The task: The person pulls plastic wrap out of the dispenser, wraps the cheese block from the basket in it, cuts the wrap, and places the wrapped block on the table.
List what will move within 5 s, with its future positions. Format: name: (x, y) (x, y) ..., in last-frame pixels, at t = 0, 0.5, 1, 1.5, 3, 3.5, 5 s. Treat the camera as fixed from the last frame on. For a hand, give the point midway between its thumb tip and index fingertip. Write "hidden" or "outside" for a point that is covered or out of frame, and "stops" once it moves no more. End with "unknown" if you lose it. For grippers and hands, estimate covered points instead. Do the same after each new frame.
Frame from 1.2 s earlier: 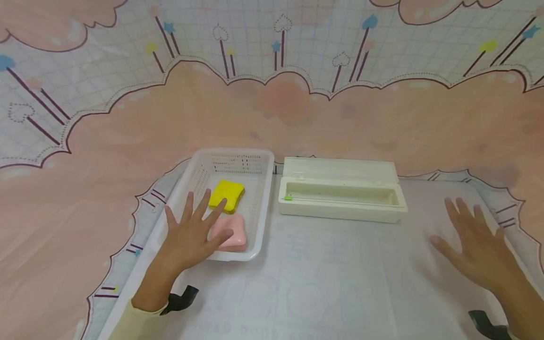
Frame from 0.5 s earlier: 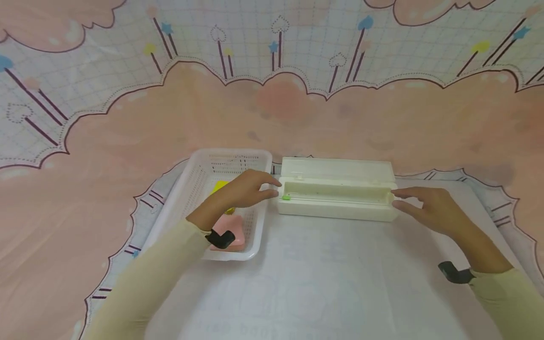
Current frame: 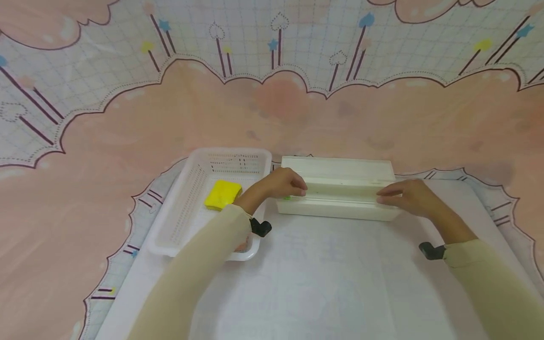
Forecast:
right hand: (371, 197) (365, 198) (366, 198) (365, 201) (372, 187) stops

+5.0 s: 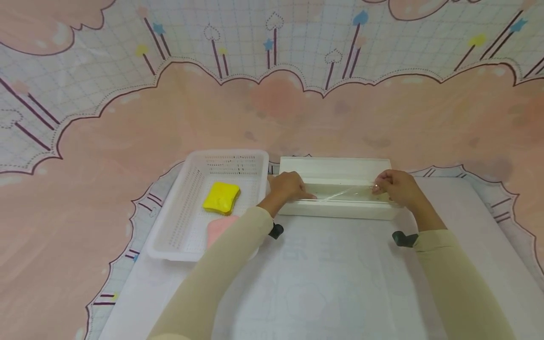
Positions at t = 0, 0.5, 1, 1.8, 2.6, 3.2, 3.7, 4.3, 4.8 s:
right hand: (370, 181) (371, 181) (371, 182) (371, 182) (371, 182) (372, 180) (363, 189) stops

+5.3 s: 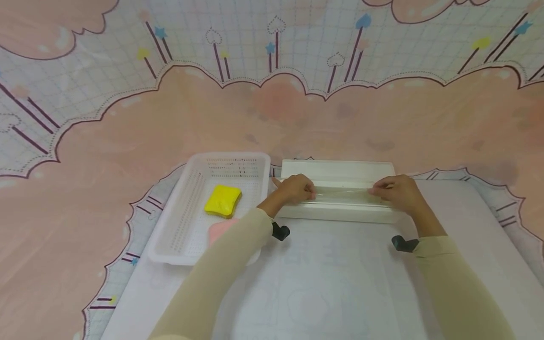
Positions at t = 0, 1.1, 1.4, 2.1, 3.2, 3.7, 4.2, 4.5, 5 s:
clear plastic wrap sheet: (343, 195) (339, 194) (340, 193) (340, 195) (342, 197) (344, 192) (351, 193) (353, 193) (357, 210)
left hand: (308, 198) (291, 192) (292, 190) (293, 190) (291, 196) (293, 186) (292, 187) (292, 186) (293, 222)
right hand: (364, 190) (373, 192) (377, 191) (379, 200) (385, 195) (390, 187) (412, 192) (422, 194) (434, 214)

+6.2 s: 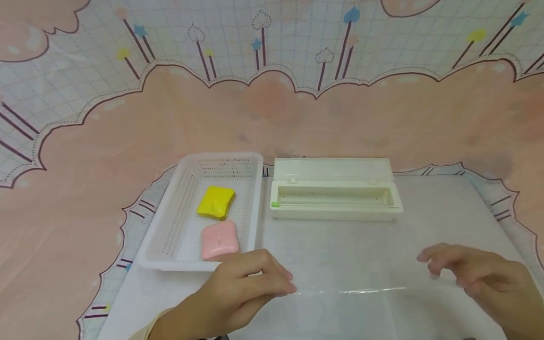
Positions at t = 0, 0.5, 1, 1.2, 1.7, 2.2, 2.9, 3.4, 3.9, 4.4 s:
clear plastic wrap sheet: (344, 253) (342, 269) (338, 268) stops
left hand: (283, 290) (279, 338) (285, 332) (285, 328) (286, 316) (288, 310) (290, 306) (291, 307) (284, 307) (258, 282)
right hand: (450, 286) (416, 333) unknown

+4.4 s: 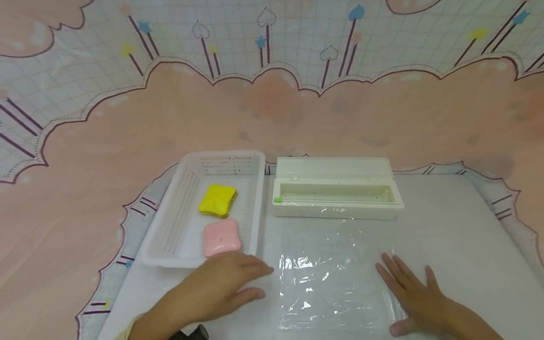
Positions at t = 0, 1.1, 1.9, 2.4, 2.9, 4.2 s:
pink cheese block: (222, 238) (222, 237) (217, 234) (227, 222) (307, 246) (341, 278)
left hand: (262, 278) (210, 226) (202, 221) (205, 221) (281, 254) (319, 287)

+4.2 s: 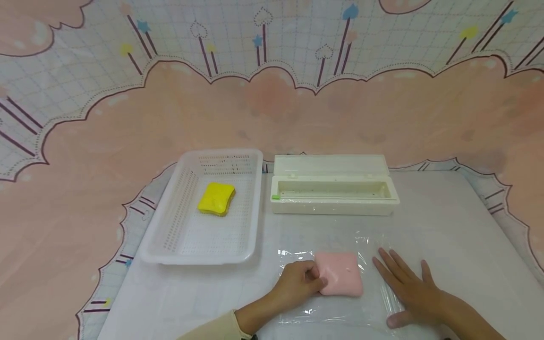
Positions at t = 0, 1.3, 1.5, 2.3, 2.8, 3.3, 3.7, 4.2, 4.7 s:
clear plastic wrap sheet: (336, 263) (336, 263) (337, 263) (337, 258) (337, 252) stops
left hand: (317, 283) (295, 310) (284, 325) (282, 306) (281, 283) (279, 274) (280, 277) (280, 277) (322, 288)
right hand: (372, 288) (386, 327) (386, 328) (388, 313) (383, 285) (376, 283) (375, 284) (384, 277) (343, 295)

